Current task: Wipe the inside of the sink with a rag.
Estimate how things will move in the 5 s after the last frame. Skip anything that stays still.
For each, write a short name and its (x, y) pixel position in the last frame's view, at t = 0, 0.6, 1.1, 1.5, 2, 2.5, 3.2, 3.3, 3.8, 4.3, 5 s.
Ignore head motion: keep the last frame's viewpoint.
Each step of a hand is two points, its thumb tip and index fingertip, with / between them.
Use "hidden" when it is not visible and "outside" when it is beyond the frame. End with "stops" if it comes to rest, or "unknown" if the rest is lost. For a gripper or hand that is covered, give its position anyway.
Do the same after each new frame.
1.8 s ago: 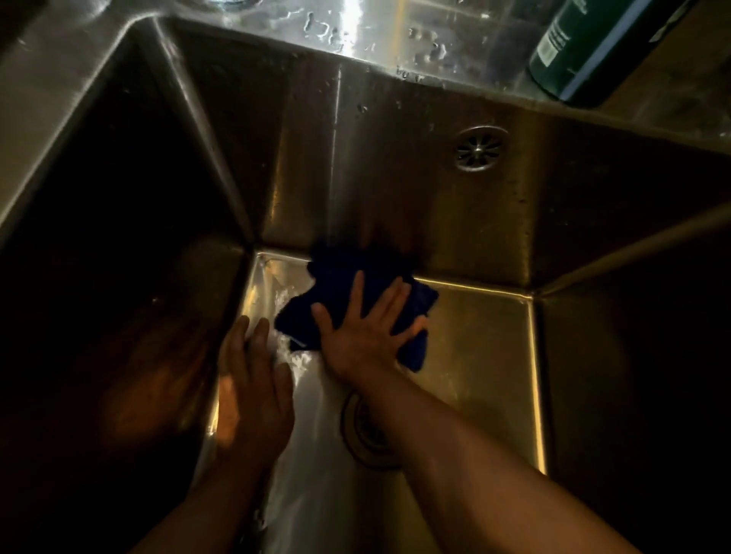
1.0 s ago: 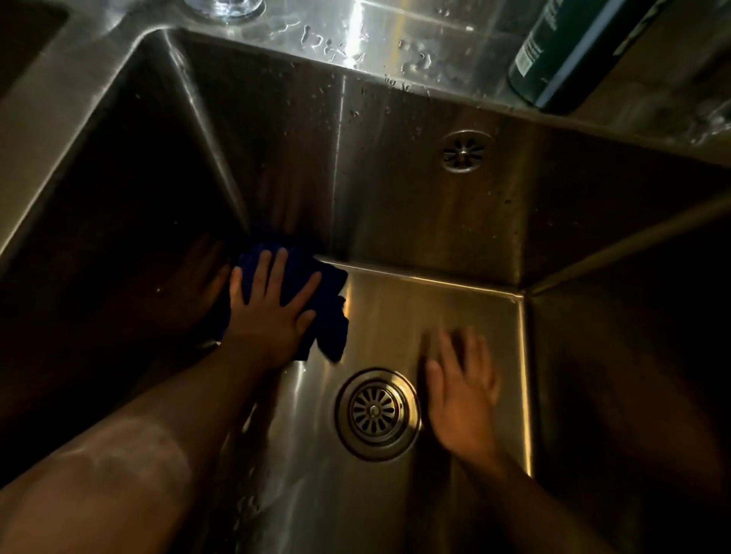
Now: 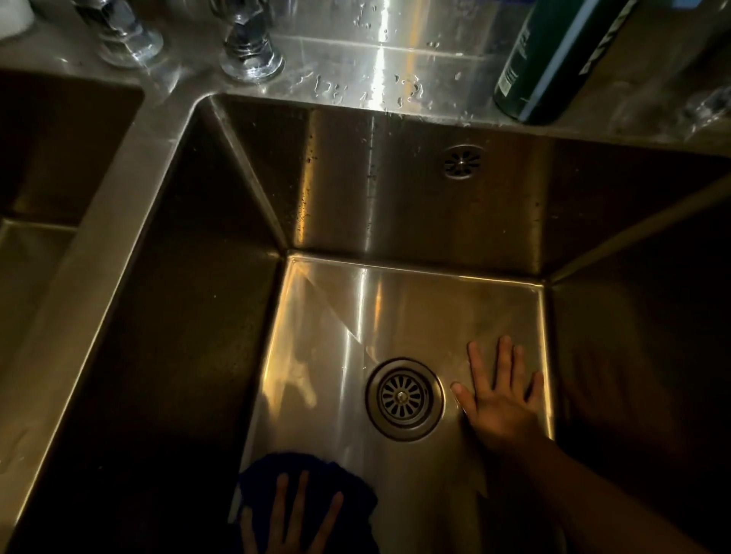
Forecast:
dark blue rag: (306, 508) (336, 350) (376, 312) (321, 291) (307, 453) (305, 490) (345, 289) (343, 291) (307, 478) (331, 510) (478, 507)
left hand: (328, 522)/(334, 466) (383, 362)/(360, 317) (411, 333)/(409, 301) (341, 301)/(339, 266) (306, 456)/(287, 415) (326, 493)/(331, 445) (386, 297)/(363, 262) (380, 303)/(361, 266) (323, 491)/(321, 436) (318, 504)/(349, 460) (407, 469)/(413, 451)
right hand: (456, 380)/(478, 341) (460, 377)/(477, 351) (458, 381)/(478, 348) (457, 382)/(476, 345) (456, 379)/(480, 340) (455, 382)/(479, 341) (456, 382)/(476, 343) (455, 382)/(477, 342) (456, 380)/(476, 340) (456, 380)/(478, 340) (458, 453)/(505, 418)

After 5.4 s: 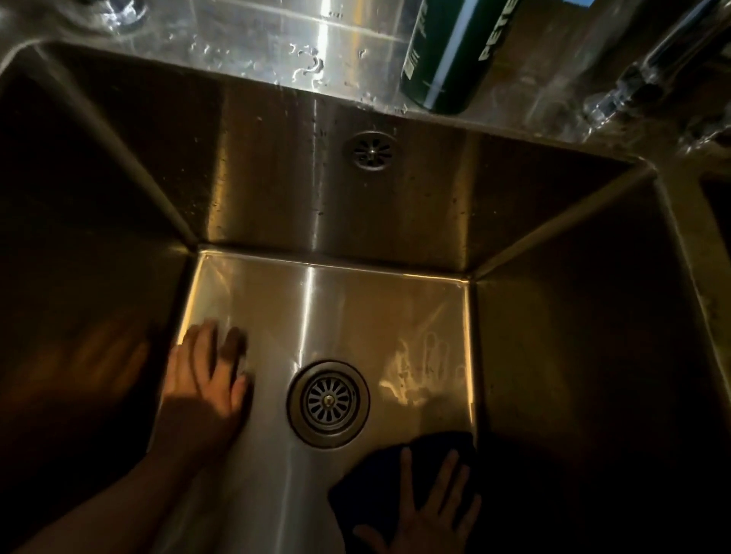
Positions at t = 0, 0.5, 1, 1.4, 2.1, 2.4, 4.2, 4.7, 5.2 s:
dark blue rag: (405, 497) (414, 319) (407, 471) (401, 471) (383, 314) (260, 302) (304, 522) (365, 520) (428, 517)
left hand: (241, 374)/(226, 337) (245, 361)/(232, 323) (252, 356)/(240, 313) (257, 362)/(245, 316) (248, 373)/(230, 335) (210, 346)/(202, 326) (324, 485)/(333, 452) unknown
right hand: (356, 492)/(411, 432) (371, 311)/(415, 268) (366, 505)/(393, 426) (364, 518)/(389, 426) (336, 290)/(394, 269) (204, 271)/(263, 256) (406, 368)/(425, 327) unknown

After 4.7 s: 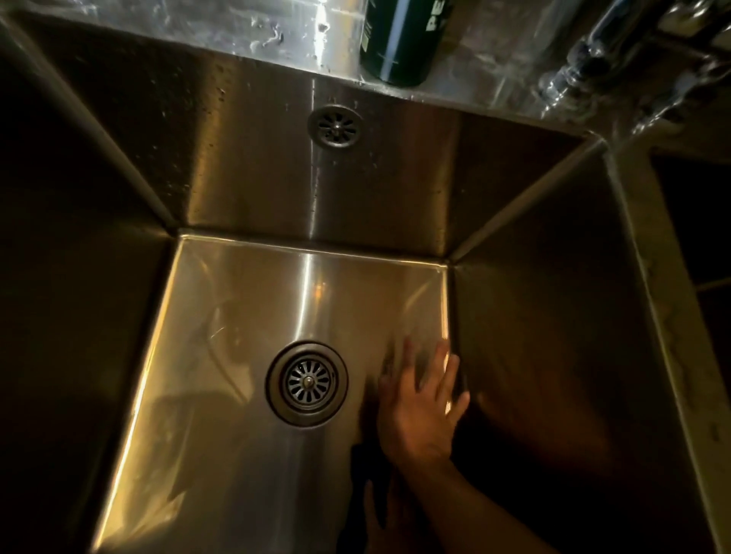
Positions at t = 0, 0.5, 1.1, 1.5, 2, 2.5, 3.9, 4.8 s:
dark blue rag: (339, 494) (400, 490) (399, 306) (390, 412) (296, 463) (185, 451) (258, 291) (395, 308)

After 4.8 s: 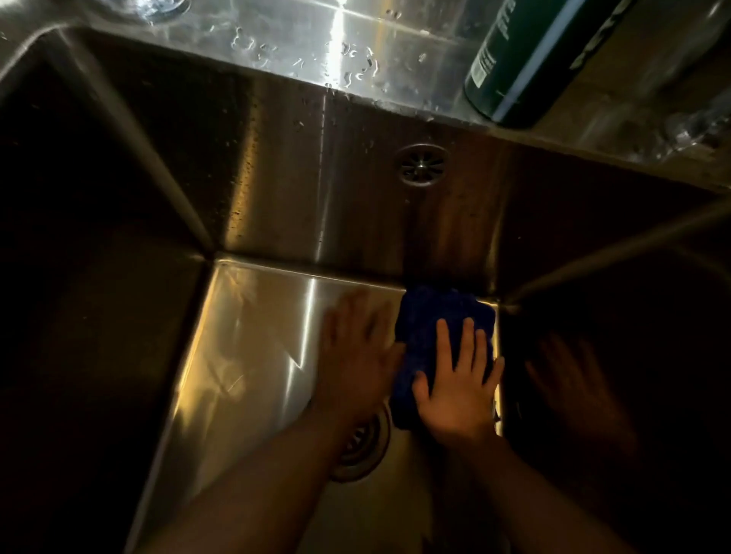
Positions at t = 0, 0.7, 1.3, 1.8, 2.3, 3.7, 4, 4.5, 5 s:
dark blue rag: (443, 352) (441, 355) (250, 331) outside (414, 546) (356, 515) (348, 475) outside hidden
left hand: (398, 344)/(384, 301) (266, 345)/(254, 301) (274, 311)/(263, 264) outside/(243, 508) outside (362, 514)/(376, 462) (359, 468)/(358, 421) outside unknown
right hand: (430, 405)/(450, 354) (390, 344)/(418, 305) (311, 337)/(303, 315) (435, 421)/(428, 398) (453, 394)/(446, 364) (440, 421)/(429, 397) (449, 418)/(436, 407) outside/(711, 513) unknown

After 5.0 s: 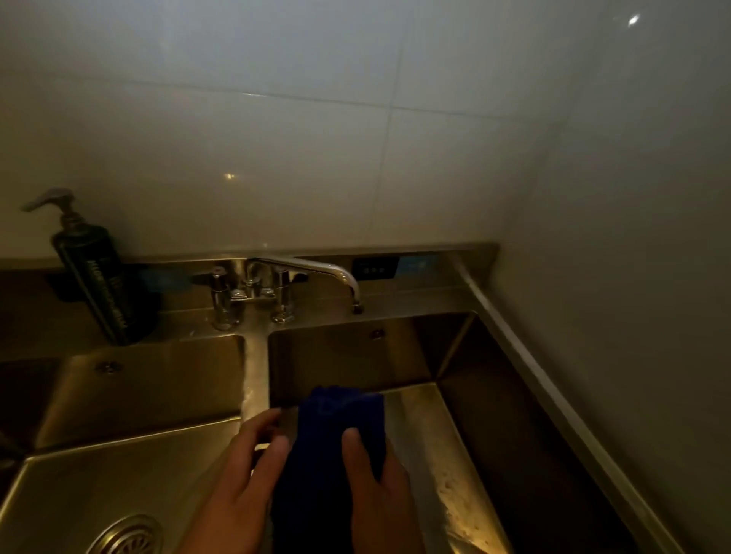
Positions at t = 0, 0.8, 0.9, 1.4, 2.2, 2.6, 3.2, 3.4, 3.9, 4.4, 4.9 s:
dark blue rag: (326, 468) (440, 459) (448, 489) (452, 512) (444, 499) (445, 520) (407, 417) (370, 422) (308, 427) (313, 473) outside
left hand: (278, 432)/(287, 408) (379, 452)/(372, 437) (376, 462)/(366, 442) (347, 480)/(329, 457) (344, 473)/(324, 460) (344, 478)/(325, 461) (336, 474)/(319, 452) (325, 462)/(303, 450) (323, 442)/(301, 429) (339, 476)/(324, 442) outside/(344, 541)
right hand: (344, 421)/(351, 414) (448, 472)/(433, 443) (464, 521)/(442, 489) outside/(440, 514) (453, 541)/(427, 494) (448, 538)/(429, 504) (379, 408)/(396, 397) (345, 415)/(361, 404) (304, 445)/(296, 419) (431, 462)/(434, 435) (432, 464)/(436, 439)

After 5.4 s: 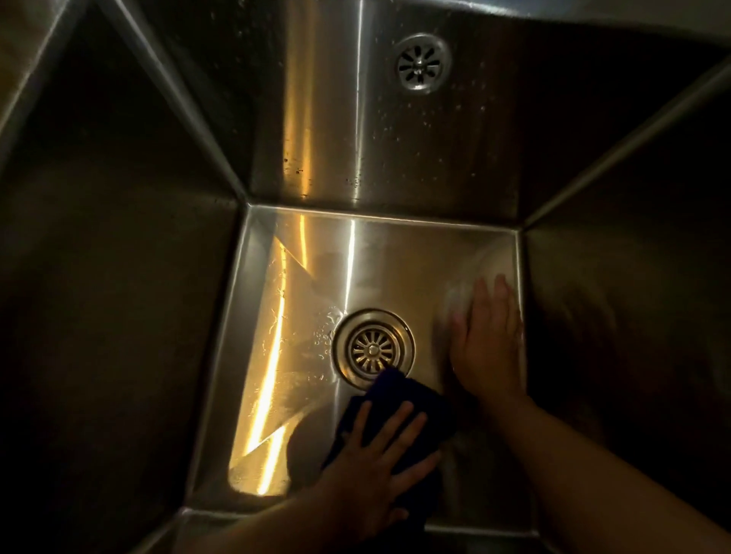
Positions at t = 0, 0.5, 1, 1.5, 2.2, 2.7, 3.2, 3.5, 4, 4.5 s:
dark blue rag: (391, 445) (446, 445) (269, 426) (291, 257) (291, 442) (267, 392) (296, 304) (300, 234) (279, 434) (304, 307)
left hand: (394, 528)/(415, 458) (451, 507)/(484, 464) (284, 449)/(302, 408) (311, 276)/(308, 243) (310, 432)/(313, 388) (305, 423)/(285, 367) (322, 325)/(321, 287) (319, 249)/(303, 226) (310, 425)/(344, 424) (327, 330)/(327, 296)
right hand: (459, 310)/(479, 282) (460, 332)/(485, 295) (456, 335)/(483, 298) (456, 332)/(480, 305) (459, 336)/(482, 306) (458, 339)/(483, 304) (459, 334)/(481, 304) (460, 340)/(483, 305) stops

